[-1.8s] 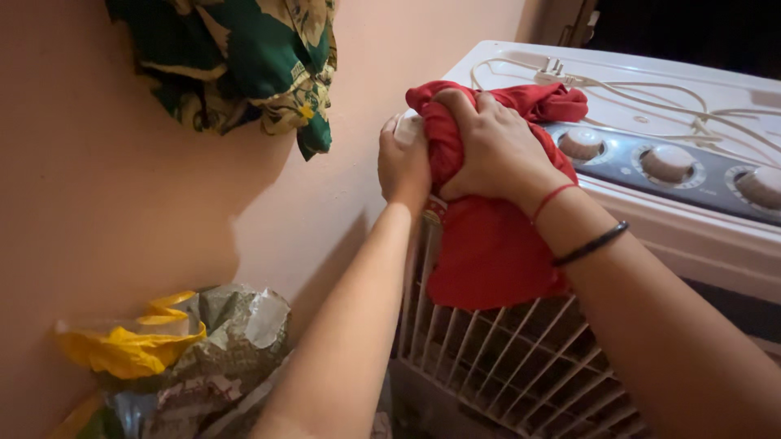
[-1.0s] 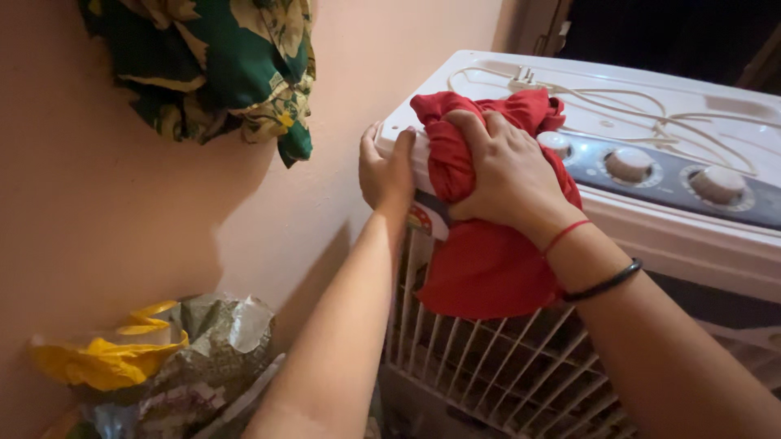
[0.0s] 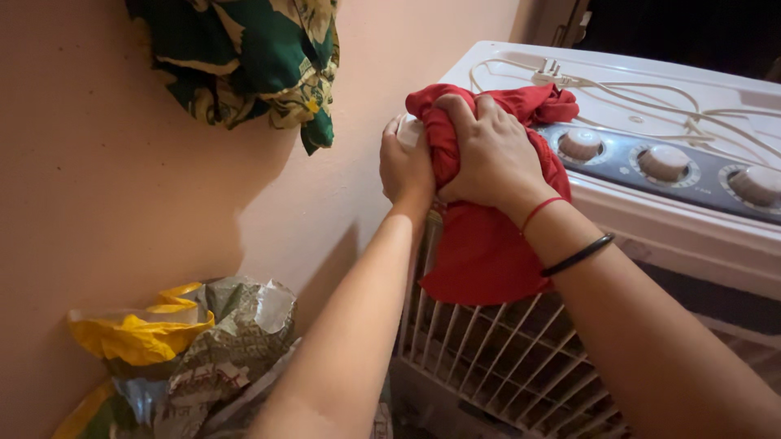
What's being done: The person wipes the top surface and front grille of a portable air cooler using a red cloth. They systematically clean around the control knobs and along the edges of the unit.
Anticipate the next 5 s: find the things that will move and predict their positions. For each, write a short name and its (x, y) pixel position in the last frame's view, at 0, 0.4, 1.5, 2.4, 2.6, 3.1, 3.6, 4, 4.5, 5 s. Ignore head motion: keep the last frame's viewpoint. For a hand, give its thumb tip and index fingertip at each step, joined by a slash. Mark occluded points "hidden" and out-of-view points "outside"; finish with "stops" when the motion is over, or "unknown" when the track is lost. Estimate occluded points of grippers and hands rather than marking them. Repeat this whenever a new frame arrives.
red cloth: (486, 199) (508, 209) (561, 209) (572, 215) (573, 217) (748, 225) outside outside outside outside
white portable air cooler: (598, 254) (598, 254) (598, 254) (598, 254) (598, 254) (598, 254) (710, 274) (665, 260) (652, 260) (665, 267)
left hand: (421, 125)/(397, 117) (435, 131)/(402, 122) (476, 134)/(436, 125) (475, 141)/(439, 132) (472, 143)/(438, 133) (671, 190)/(679, 139) outside outside/(779, 180) outside outside/(771, 173)
right hand: (445, 198)/(444, 106) (468, 208)/(471, 119) (521, 209)/(534, 129) (522, 216)/(539, 140) (528, 216)/(545, 141) (735, 206)/outside outside outside outside outside

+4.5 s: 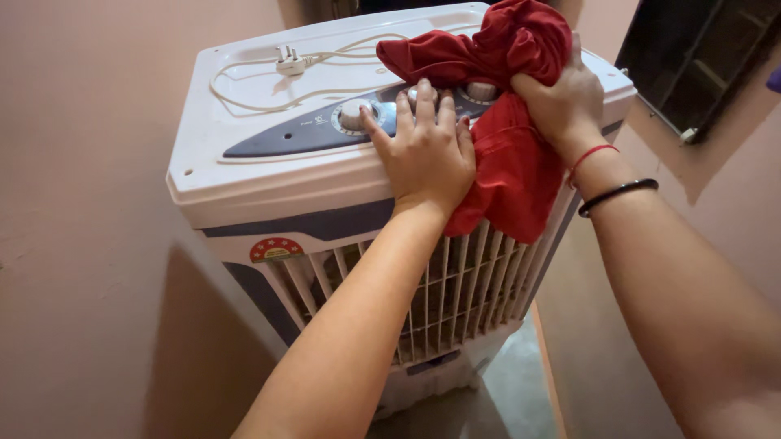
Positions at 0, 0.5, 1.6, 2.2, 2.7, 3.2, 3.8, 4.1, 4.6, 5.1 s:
red cloth: (510, 116) (498, 115) (328, 165) (325, 163) (330, 164) (335, 162) (343, 162) (340, 158) (499, 127) (574, 99)
white portable air cooler: (403, 201) (405, 198) (380, 213) (372, 212) (376, 212) (381, 209) (381, 206) (373, 199) (397, 218) (386, 212)
left hand: (459, 123)/(443, 94) (454, 128)/(434, 94) (281, 153)/(271, 145) (284, 159)/(278, 166) (285, 154)/(278, 160) (291, 153)/(279, 164) (288, 146)/(284, 149) (286, 134)/(277, 129) (480, 107)/(447, 76) (551, 87)/(516, 75)
right hand: (516, 81)/(581, 30) (502, 81)/(567, 19) (263, 137)/(283, 68) (273, 131)/(284, 65) (276, 129)/(293, 66) (283, 127)/(308, 64) (293, 123)/(319, 59) (305, 124)/(316, 53) (493, 81)/(527, 23) (567, 55)/(608, 6)

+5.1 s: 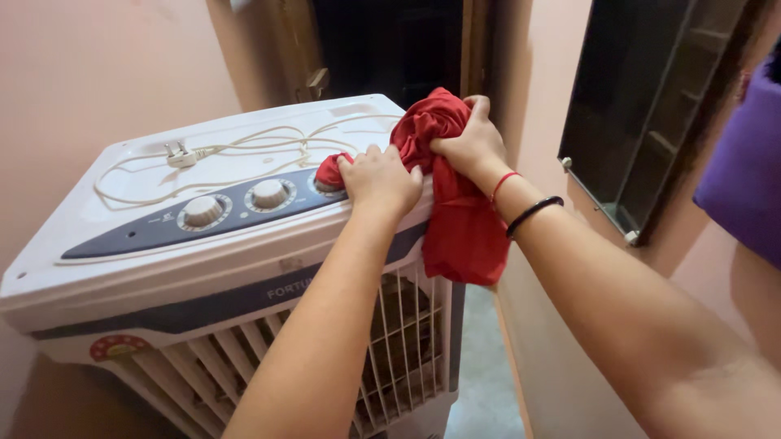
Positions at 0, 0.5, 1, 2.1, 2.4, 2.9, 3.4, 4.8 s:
red cloth: (449, 180) (468, 176) (466, 179) (463, 191) (468, 190) (472, 198) (479, 195) (502, 208)
white portable air cooler: (287, 280) (314, 260) (307, 262) (293, 259) (303, 263) (315, 264) (303, 262) (293, 266)
left hand: (416, 171)/(390, 160) (452, 147)/(421, 150) (449, 152)/(418, 150) (442, 172)/(414, 156) (448, 172)/(418, 158) (459, 174)/(431, 162) (457, 172)/(434, 155) (469, 187)/(452, 170)
right hand: (434, 143)/(471, 102) (437, 125)/(462, 105) (451, 134)/(468, 116) (447, 147)/(471, 129) (453, 149)/(475, 128) (461, 153)/(484, 132) (461, 151)/(483, 130) (486, 162)/(501, 149)

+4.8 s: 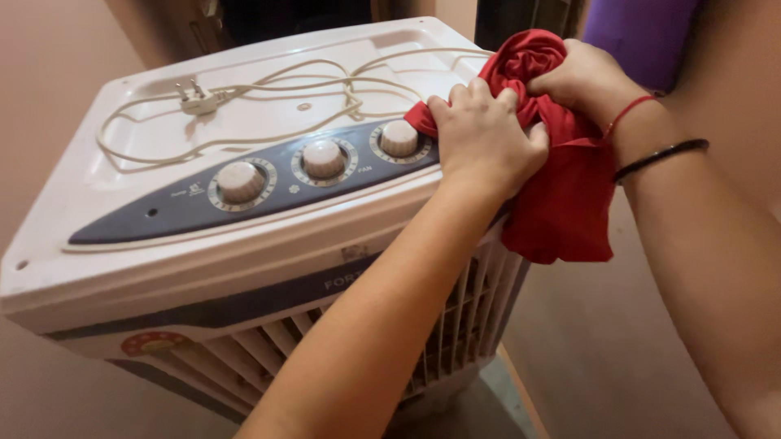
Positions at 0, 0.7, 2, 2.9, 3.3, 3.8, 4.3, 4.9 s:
red cloth: (549, 146) (538, 144) (369, 181) (409, 174) (420, 172) (420, 173) (407, 170) (410, 168)
white portable air cooler: (311, 250) (327, 260) (287, 284) (307, 271) (313, 267) (315, 273) (318, 264) (311, 272)
left hand: (538, 127)/(507, 106) (506, 130)/(479, 91) (272, 162)/(251, 154) (305, 156)/(285, 147) (318, 154)/(301, 153) (316, 157)/(298, 155) (307, 151)/(290, 153) (301, 155)/(279, 150)
right hand: (531, 90)/(544, 71) (495, 84)/outside (309, 138)/(316, 58) (357, 116)/(358, 45) (371, 115)/(374, 43) (368, 116)/(375, 45) (358, 112)/(364, 41) (356, 112)/(364, 39)

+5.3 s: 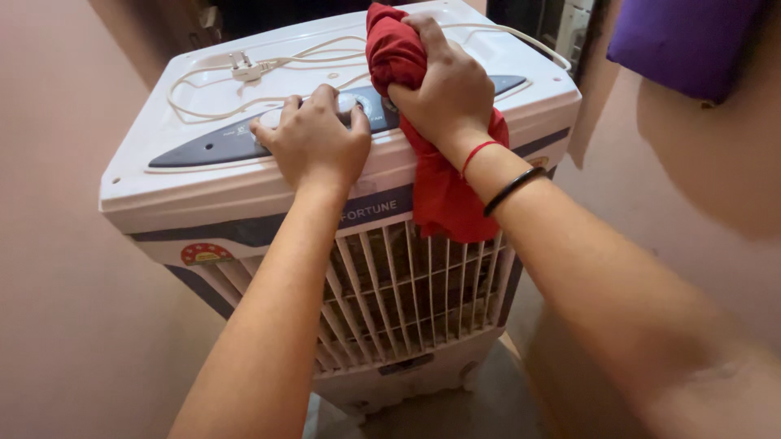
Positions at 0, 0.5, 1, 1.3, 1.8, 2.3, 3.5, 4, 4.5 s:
red cloth: (433, 128) (430, 132) (431, 133) (421, 130) (276, 121) (208, 169) (170, 186) (184, 187) (157, 197)
white portable air cooler: (354, 210) (369, 213) (364, 213) (350, 213) (342, 193) (336, 201) (327, 204) (322, 208) (315, 208)
left hand: (352, 111)/(335, 109) (352, 108)/(333, 105) (351, 111)/(332, 109) (330, 116)/(315, 108) (184, 125)/(154, 126) (119, 139)/(122, 156) (110, 159)/(123, 164) (113, 164)/(119, 165) (109, 168)/(114, 157)
right hand: (395, 81)/(407, 23) (391, 90)/(408, 23) (394, 87)/(404, 25) (388, 84)/(402, 21) (219, 92)/(219, 18) (117, 166)/(134, 105) (93, 171)/(116, 127) (136, 174)/(138, 119) (104, 179)/(99, 125)

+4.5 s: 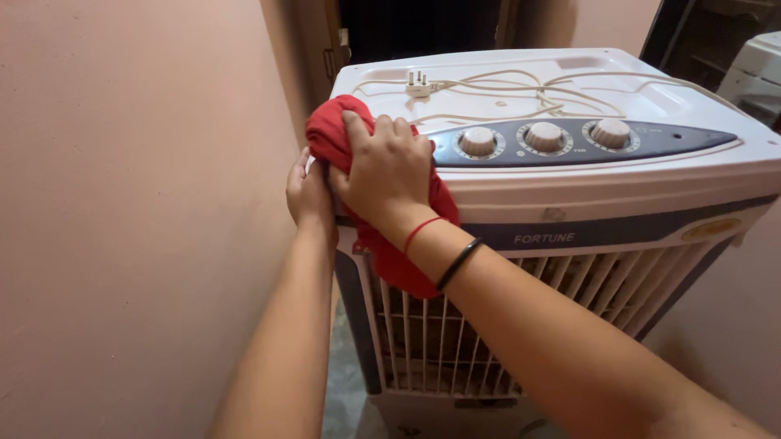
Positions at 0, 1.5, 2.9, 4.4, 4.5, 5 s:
red cloth: (378, 195) (337, 204) (401, 203) (448, 206) (453, 209) (422, 200)
white portable air cooler: (531, 238) (514, 246) (499, 249) (500, 253) (503, 255) (514, 249)
left hand: (314, 154)/(311, 143) (307, 180)/(315, 160) (360, 190)/(342, 158) (356, 193)/(344, 170) (361, 194)/(349, 173) (388, 187)/(368, 158)
right hand: (335, 167)/(350, 111) (296, 212)/(284, 159) (378, 211)/(385, 154) (424, 212)/(441, 160) (433, 215)/(447, 162) (395, 199)/(412, 145)

